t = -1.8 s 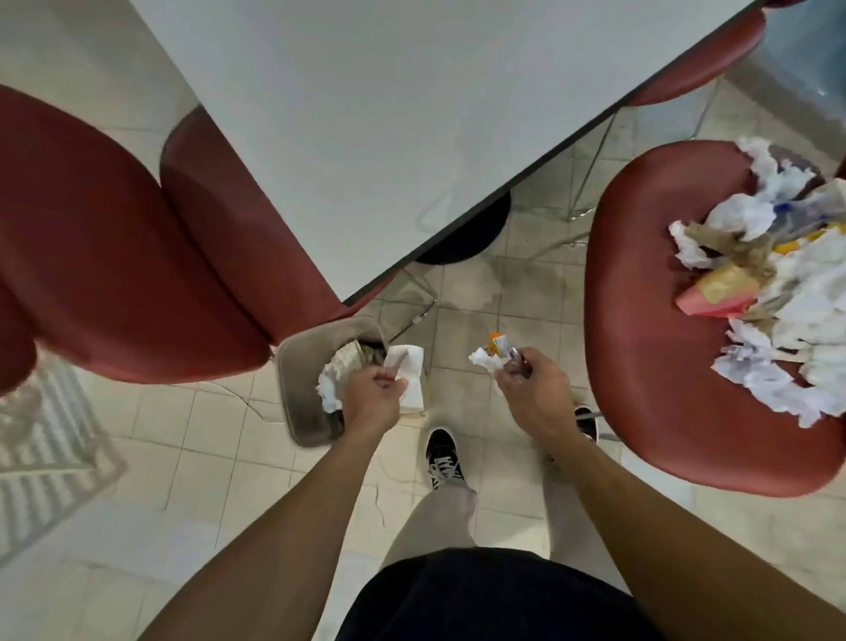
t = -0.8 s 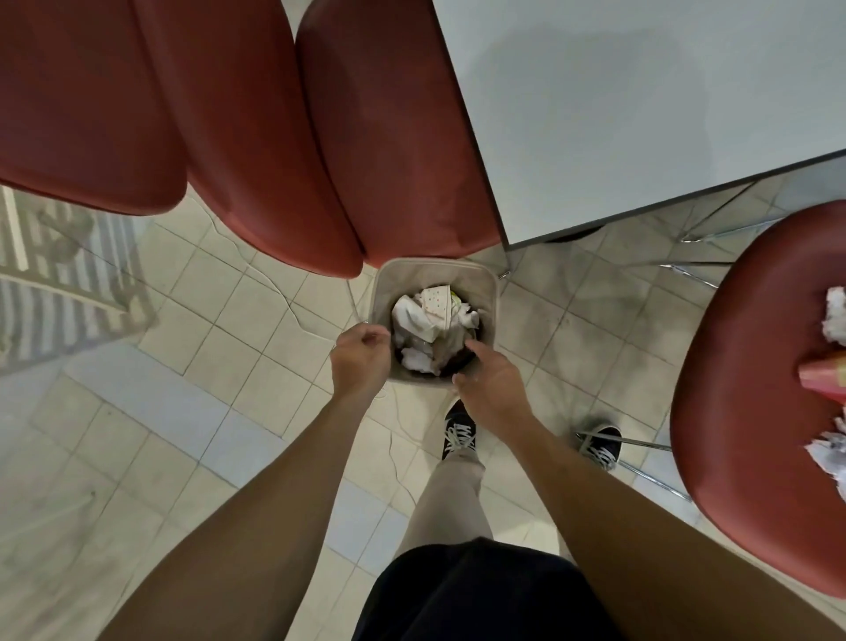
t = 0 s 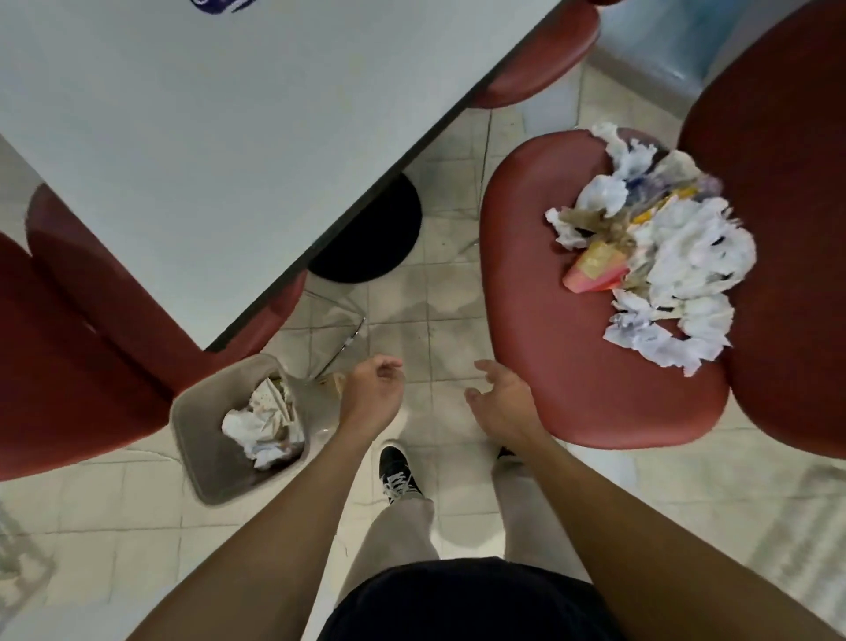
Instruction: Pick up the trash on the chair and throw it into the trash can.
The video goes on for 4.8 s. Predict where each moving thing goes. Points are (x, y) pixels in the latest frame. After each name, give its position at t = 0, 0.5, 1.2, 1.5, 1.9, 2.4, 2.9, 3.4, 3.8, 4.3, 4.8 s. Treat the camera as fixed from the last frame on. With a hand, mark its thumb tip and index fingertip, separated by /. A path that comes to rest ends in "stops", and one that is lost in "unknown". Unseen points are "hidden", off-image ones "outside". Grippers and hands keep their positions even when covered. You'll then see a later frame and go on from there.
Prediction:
crumpled white receipt: (652, 338) (652, 338) (645, 344) (638, 343) (631, 341) (568, 306) (407, 337) (241, 402) (183, 428) (181, 436) (229, 437)
left hand: (397, 370)/(405, 365) (585, 343)/(590, 335) (627, 344)/(647, 320) (620, 334)/(638, 323) (608, 331)/(626, 322) (545, 310)/(556, 295) (376, 352)/(386, 334) (248, 421)/(220, 394) (206, 474)/(170, 451) (196, 485)/(178, 472) (216, 470)/(201, 462)
right hand: (470, 389)/(477, 363) (643, 370)/(650, 350) (655, 357)/(660, 325) (677, 360)/(659, 347) (677, 356)/(662, 353) (635, 328)/(621, 320) (448, 341)/(428, 304) (250, 404)/(239, 396) (182, 444)/(172, 436) (189, 446)/(190, 430) (226, 423)/(219, 406)

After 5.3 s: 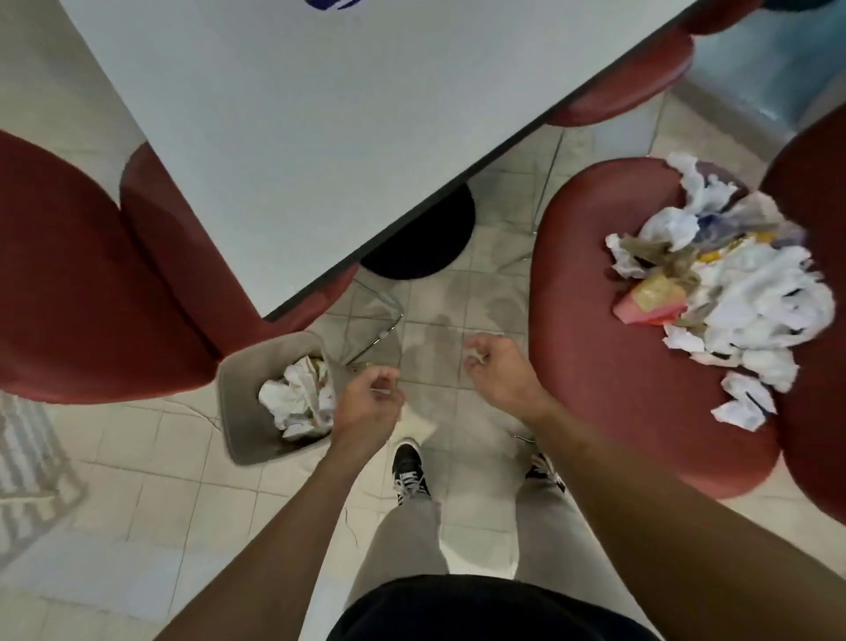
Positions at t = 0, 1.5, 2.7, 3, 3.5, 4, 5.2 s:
pink and yellow snack bag: (652, 300) (648, 316) (481, 325) (354, 358) (252, 414) (277, 402) (293, 399)
small crumpled tissue wad: hidden hidden (585, 290) (434, 313) (277, 376) (265, 380) hidden
left hand: (398, 394)/(401, 380) (662, 302)/(664, 301) (467, 318)/(467, 322) (307, 364)/(312, 362) (190, 440)/(182, 457) (244, 401)/(213, 378) (515, 331)/(514, 313)
right hand: (470, 358)/(461, 347) (786, 302)/(822, 272) (583, 300)/(587, 275) (430, 324)/(428, 298) (277, 390)/(272, 365) (264, 403)/(259, 359) (583, 334)/(591, 302)

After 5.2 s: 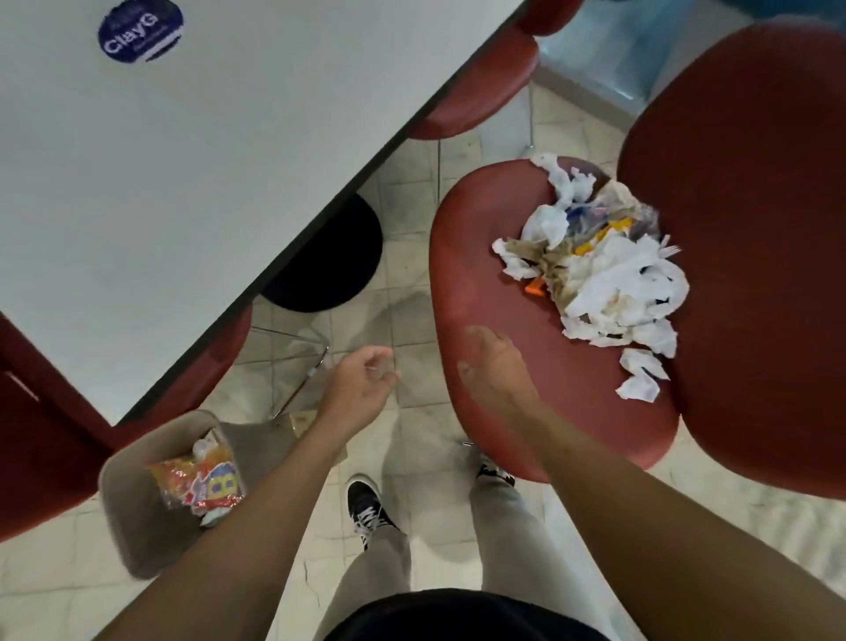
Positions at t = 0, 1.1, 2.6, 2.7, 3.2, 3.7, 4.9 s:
long white tissue: hidden (566, 286) (303, 415) (278, 431) (178, 492) (175, 478) (166, 479)
small white tissue scrap: hidden (623, 315) (373, 391) (352, 406) (250, 463) (199, 446) (200, 436)
left hand: (399, 372)/(396, 353) (596, 289)/(598, 278) (269, 463)/(266, 474) (248, 490)/(239, 503) (116, 565)/(115, 563) (113, 554)/(113, 527) (413, 419)/(414, 400)
right hand: (465, 359)/(469, 324) (646, 296)/(637, 291) (357, 432)/(351, 435) (332, 450)/(324, 458) (199, 519)/(184, 523) (121, 495)/(123, 472) (480, 399)/(490, 378)

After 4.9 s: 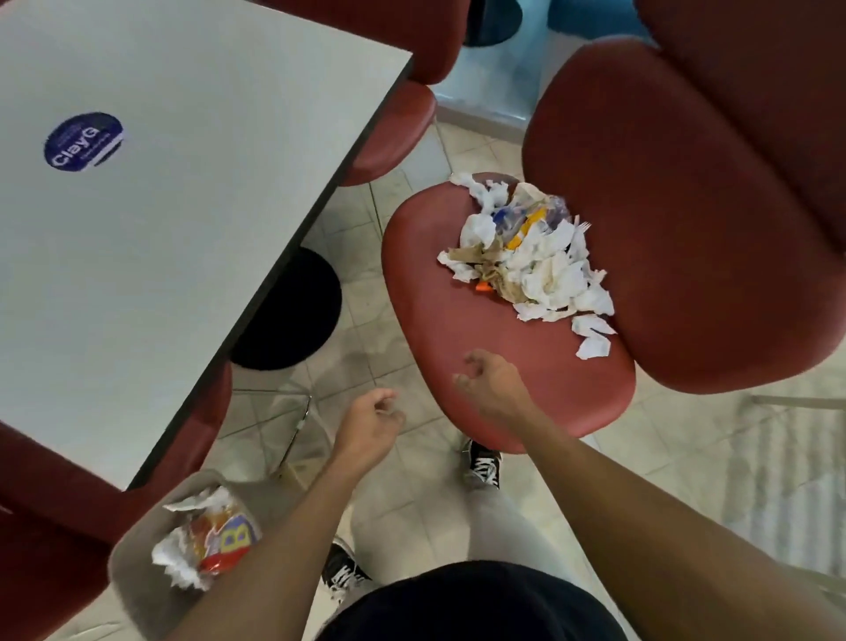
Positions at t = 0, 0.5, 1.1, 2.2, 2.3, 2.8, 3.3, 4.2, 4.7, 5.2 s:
white tissue piece: hidden hidden (544, 253) (376, 383) (330, 418) (122, 619) outside (190, 594) hidden hidden
curled white tissue: (592, 336) (592, 336) (583, 325) (433, 403) (398, 425) (211, 562) (139, 619) (222, 566) hidden hidden
left hand: (404, 411)/(402, 396) (531, 317)/(531, 304) (535, 292)/(533, 282) (375, 390)/(370, 384) (336, 421)/(332, 414) (160, 604)/(151, 606) (102, 625)/(113, 606) (350, 420)/(355, 412) (470, 338)/(476, 333) (547, 281)/(547, 275)
right hand: (457, 376)/(461, 359) (577, 337)/(581, 319) (592, 336)/(580, 321) (437, 413)/(442, 400) (409, 430)/(412, 418) (252, 540)/(254, 530) (198, 590)/(208, 570) (433, 406)/(431, 395) (554, 326)/(552, 317) (590, 286)/(590, 267)

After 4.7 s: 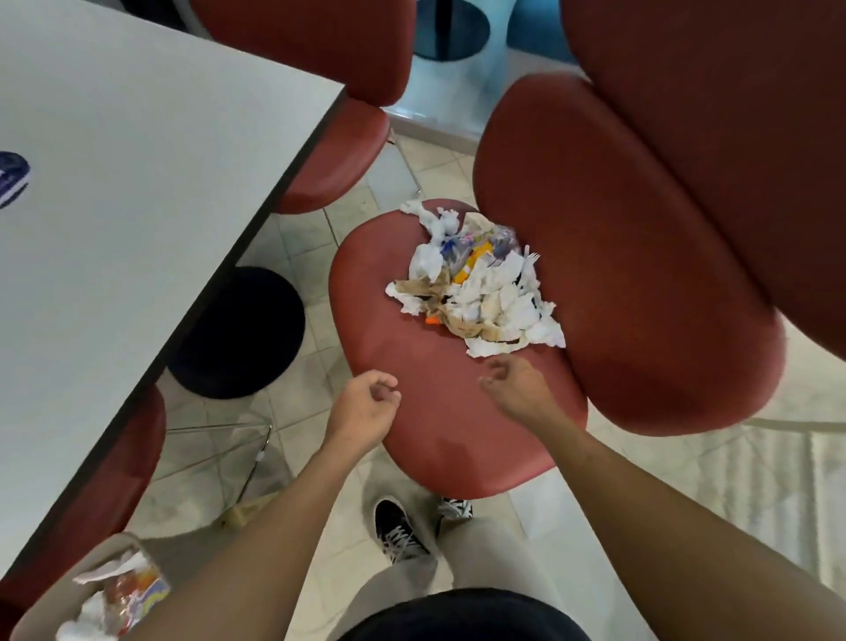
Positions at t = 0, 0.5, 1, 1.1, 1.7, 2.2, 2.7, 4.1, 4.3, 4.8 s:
dotted white paper: hidden hidden hidden hidden (497, 311) (462, 313) (388, 373) (72, 633) (81, 638) outside
crumpled white tissue: hidden hidden (516, 302) (515, 304) (543, 295) (517, 298) (426, 368) outside outside hidden
left hand: (394, 392)/(400, 387) (486, 322)/(487, 314) (506, 300)/(491, 287) (505, 298)/(493, 287) (499, 296)/(486, 280) (458, 317)/(449, 314) (369, 391)/(362, 383) outside outside outside/(42, 636)
right hand: (482, 378)/(484, 366) (531, 325)/(534, 304) (512, 320)/(526, 293) (518, 317)/(526, 294) (540, 304)/(545, 282) (512, 310)/(517, 289) (410, 386)/(425, 352) outside/(28, 636) outside (70, 638)/(95, 576)

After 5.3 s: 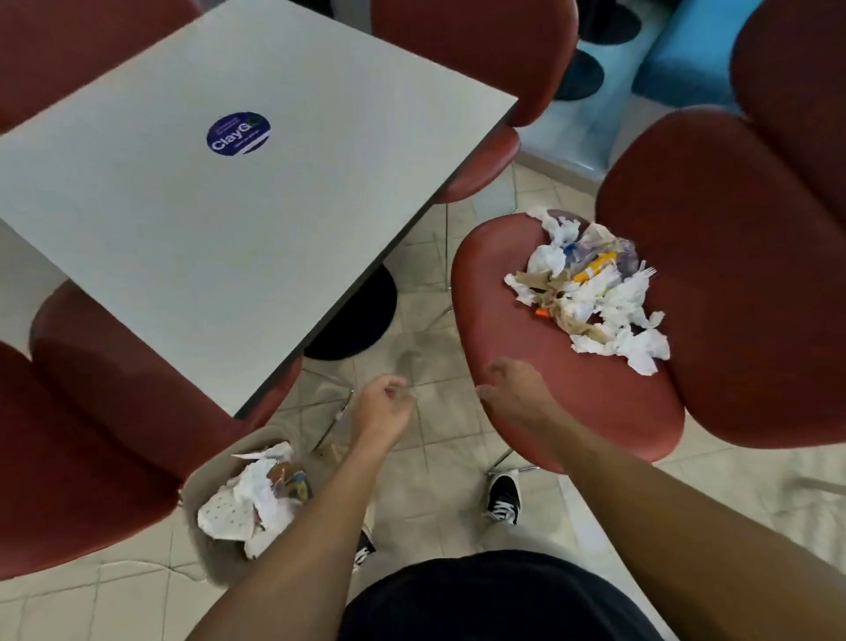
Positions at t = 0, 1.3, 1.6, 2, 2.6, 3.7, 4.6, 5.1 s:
brown paper napkin: (568, 320) (568, 320) (579, 325) (579, 318) (579, 303) (392, 438) (199, 514) (150, 525)
yellow snack wrapper: (595, 267) (595, 267) (595, 269) (604, 266) (633, 246) (445, 389) (236, 497) (240, 525)
left hand: (412, 397)/(410, 385) (572, 302)/(562, 287) (565, 309)/(558, 296) (563, 305)/(562, 300) (555, 295)/(552, 281) (344, 445)/(343, 441) (175, 523)/(169, 506) (219, 494)/(220, 476)
right hand: (480, 390)/(487, 372) (618, 260)/(623, 242) (607, 263)/(602, 248) (618, 261)/(613, 255) (651, 242)/(650, 239) (457, 378)/(461, 374) (240, 482)/(249, 469) (271, 468)/(281, 457)

